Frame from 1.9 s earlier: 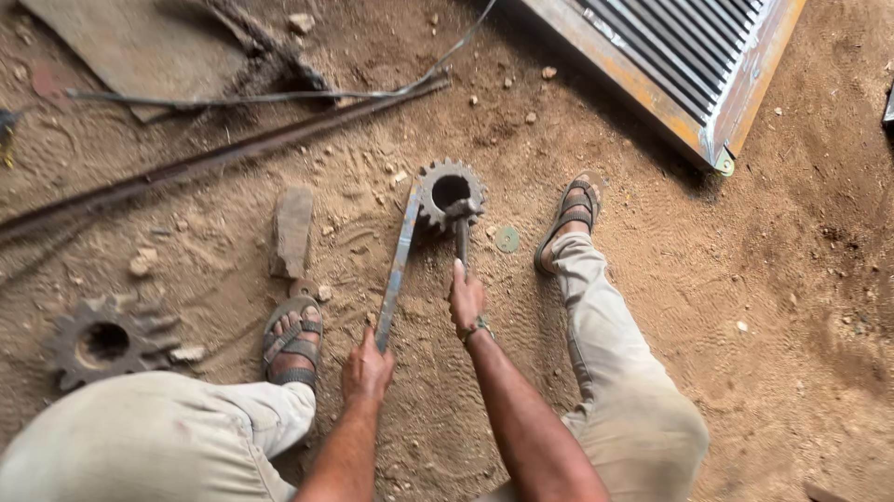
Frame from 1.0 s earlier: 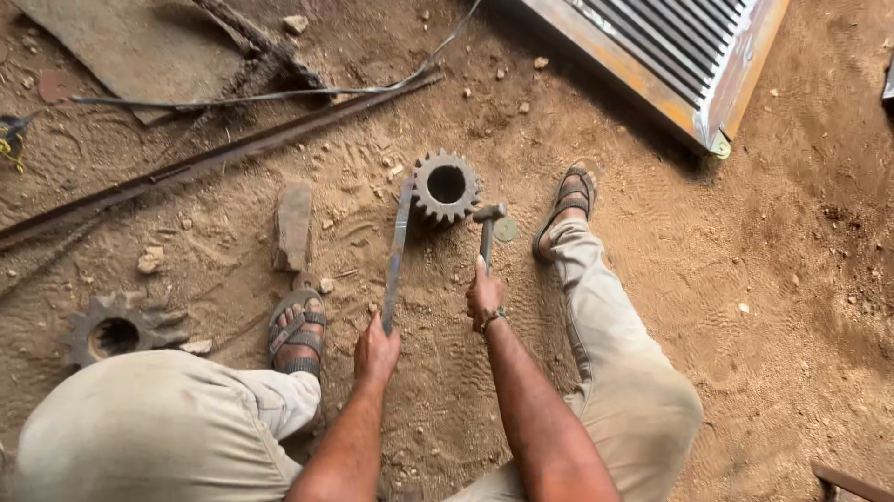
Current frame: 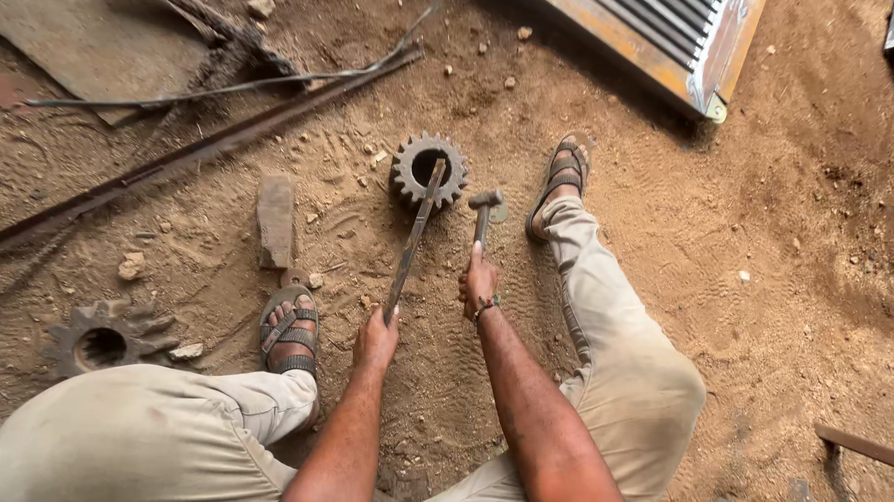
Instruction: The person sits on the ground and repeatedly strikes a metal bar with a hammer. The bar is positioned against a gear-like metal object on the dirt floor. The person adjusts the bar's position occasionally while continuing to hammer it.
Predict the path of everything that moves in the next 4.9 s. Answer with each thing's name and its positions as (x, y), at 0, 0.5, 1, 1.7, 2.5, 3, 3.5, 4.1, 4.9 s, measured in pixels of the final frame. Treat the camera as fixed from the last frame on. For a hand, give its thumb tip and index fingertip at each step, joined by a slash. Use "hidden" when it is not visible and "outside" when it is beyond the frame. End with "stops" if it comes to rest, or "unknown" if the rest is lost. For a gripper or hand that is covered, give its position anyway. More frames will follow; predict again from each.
small metal hammer: (482, 224) (476, 220) (469, 215) (444, 200) (467, 208) (458, 217) (460, 217) (467, 221) (467, 222)
short steel angle bar: (411, 248) (405, 282) (399, 278) (403, 289) (410, 286) (410, 272) (410, 264) (409, 277) (415, 277)
left hand: (394, 315)/(391, 317) (397, 308)/(402, 336) (407, 320)/(396, 335) (405, 336)/(407, 342) (418, 322)/(412, 318) (408, 306)/(415, 325) (408, 309)/(400, 321) (397, 301)/(404, 306) (428, 310)/(418, 320)
right hand: (480, 247)/(470, 271) (476, 241)/(466, 268) (468, 238)/(460, 265) (445, 233)/(445, 261) (466, 234)/(460, 262) (459, 243)/(460, 269) (461, 243)/(458, 269) stops

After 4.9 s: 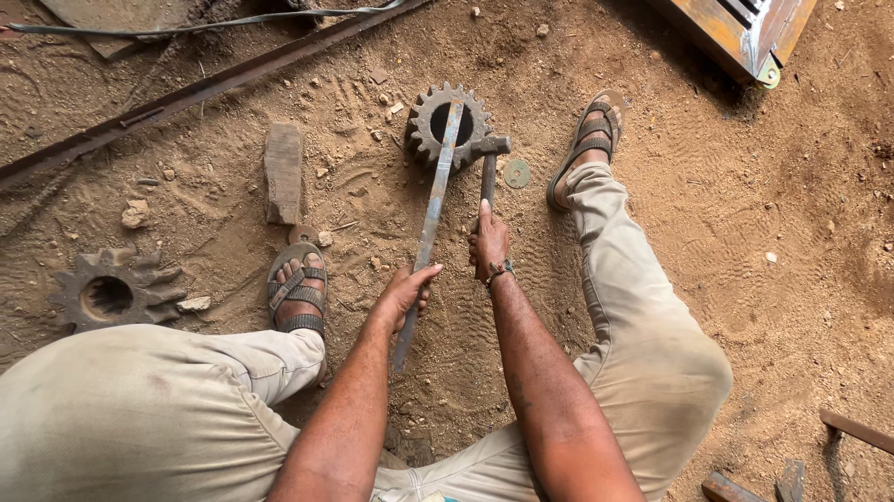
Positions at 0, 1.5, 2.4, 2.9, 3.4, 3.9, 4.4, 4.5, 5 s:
small metal hammer: (487, 179) (491, 171) (489, 175) (489, 176) (489, 178) (489, 174) (479, 170) (470, 165) (474, 45)
short steel angle bar: (427, 234) (461, 199) (448, 202) (427, 194) (410, 186) (399, 178) (406, 182) stops
left hand: (439, 270)/(428, 279) (478, 190)/(503, 191) (452, 204)/(486, 208) (436, 227)/(434, 220) (420, 228)/(414, 223) (399, 250)/(380, 232) (399, 270)/(379, 239) stops
right hand: (486, 201)/(477, 228) (485, 206)/(469, 214) (489, 197)/(477, 220) (488, 196)/(479, 223) (487, 198)/(476, 225) (487, 196)/(476, 224) (478, 197)/(471, 222) (469, 193)/(462, 216) (462, 88)/(457, 99)

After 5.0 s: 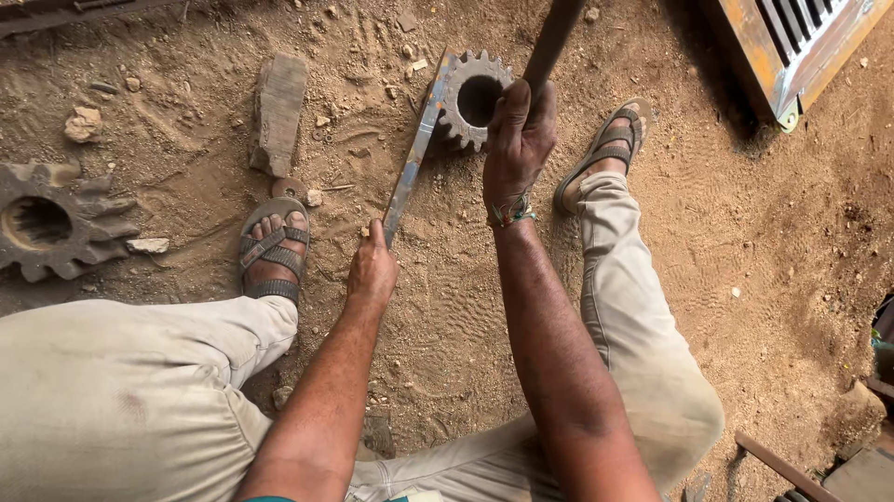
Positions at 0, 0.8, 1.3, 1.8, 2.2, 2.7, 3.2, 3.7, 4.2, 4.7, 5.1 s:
small metal hammer: (552, 42) (474, 93) (502, 39) (508, 120) (507, 115) (509, 71) (488, 95) (481, 81) (570, 21) (497, 150) (504, 168)
short steel angle bar: (415, 156) (423, 119) (428, 113) (421, 126) (427, 130) (418, 150) (419, 149) (416, 141) (418, 148) (430, 161) (437, 179)
left hand: (382, 252)/(371, 220) (394, 217)/(384, 180) (396, 205)/(387, 191) (391, 225)/(378, 193) (395, 233)/(380, 195) (389, 241)/(376, 207) (388, 241)/(372, 205) (390, 238)/(375, 203) (388, 233)/(376, 201) (413, 232)/(399, 199) (426, 237)/(431, 206)
right hand: (526, 90)/(512, 97) (474, 131)/(471, 144) (486, 88)/(500, 75) (503, 154)/(496, 166) (502, 152)/(492, 167) (502, 124)/(495, 133) (486, 132)/(480, 152) (483, 118)/(492, 111) (527, 80)/(530, 65) (480, 181)/(483, 205) (492, 199)/(477, 220)

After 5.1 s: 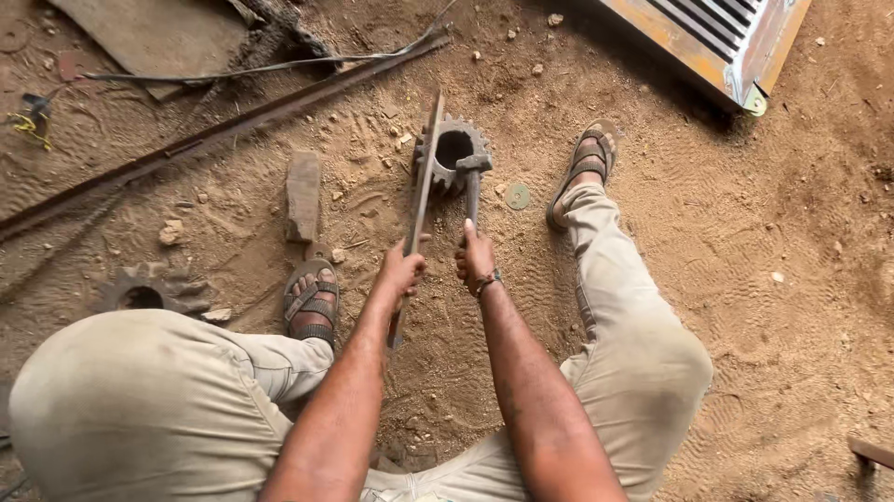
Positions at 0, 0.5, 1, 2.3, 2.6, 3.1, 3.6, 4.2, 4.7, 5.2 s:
small metal hammer: (472, 194) (477, 193) (477, 192) (446, 148) (442, 143) (474, 100) (449, 136) (449, 152) (451, 152) (439, 151)
short steel angle bar: (418, 216) (426, 229) (424, 224) (405, 207) (405, 201) (407, 206) stops
left hand: (419, 265)/(420, 241) (430, 261)/(441, 254) (428, 258)/(433, 251) (399, 286)/(385, 268) (395, 286)/(382, 264) (394, 288)/(383, 271) (399, 293)/(387, 277) (403, 292)/(388, 272) stops
right hand: (470, 222)/(462, 243) (476, 219)/(470, 240) (476, 219)/(469, 240) (450, 189)/(449, 202) (442, 188)/(444, 187) (464, 152)/(461, 159) (453, 177)/(450, 193) (454, 183)/(463, 198) (457, 180)/(462, 193) (445, 179)/(454, 192)

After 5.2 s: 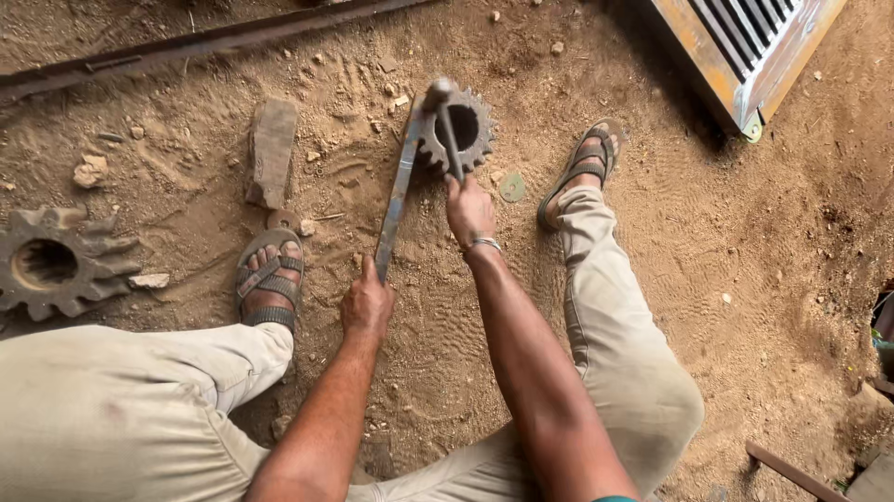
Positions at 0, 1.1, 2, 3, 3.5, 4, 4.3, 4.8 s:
small metal hammer: (448, 137) (453, 127) (468, 169) (456, 119) (465, 98) (475, 81) (470, 145) (462, 204)
short steel angle bar: (397, 194) (394, 189) (392, 185) (394, 181) (394, 185) (375, 180) (389, 183) (391, 228)
left hand: (382, 281)/(364, 252) (376, 277)/(361, 251) (373, 277)/(357, 249) (380, 274)/(363, 250) (377, 273)/(364, 253) (367, 274)/(345, 254) (377, 271)/(357, 247) (401, 266)/(405, 261)
right hand: (450, 170)/(455, 184) (452, 159)/(455, 170) (469, 208)/(470, 216) (453, 172)/(453, 175) (459, 159)/(461, 154) (468, 142)/(464, 153) (467, 186)/(464, 201) (456, 231)/(447, 253)

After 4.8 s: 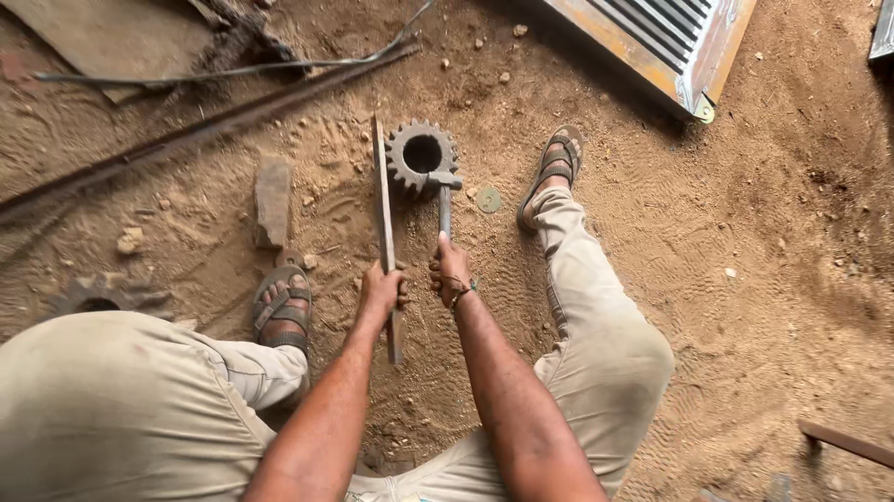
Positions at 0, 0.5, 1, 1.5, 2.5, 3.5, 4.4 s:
small metal hammer: (444, 209) (451, 208) (446, 216) (442, 233) (426, 276) (421, 267) (410, 276)
short steel angle bar: (386, 240) (404, 231) (403, 249) (405, 254) (412, 260) (402, 228) (386, 234)
left hand: (399, 272)/(403, 268) (417, 249)/(421, 245) (414, 263)/(416, 269) (421, 274)/(410, 276) (428, 271)/(428, 274) (423, 265)/(420, 262) (417, 266)/(411, 263)
right hand: (444, 234)/(439, 254) (447, 231)/(440, 252) (439, 237)/(436, 258) (431, 245)/(425, 258) (650, 324)/(641, 323) (535, 345)/(530, 347) (511, 327)/(508, 331)

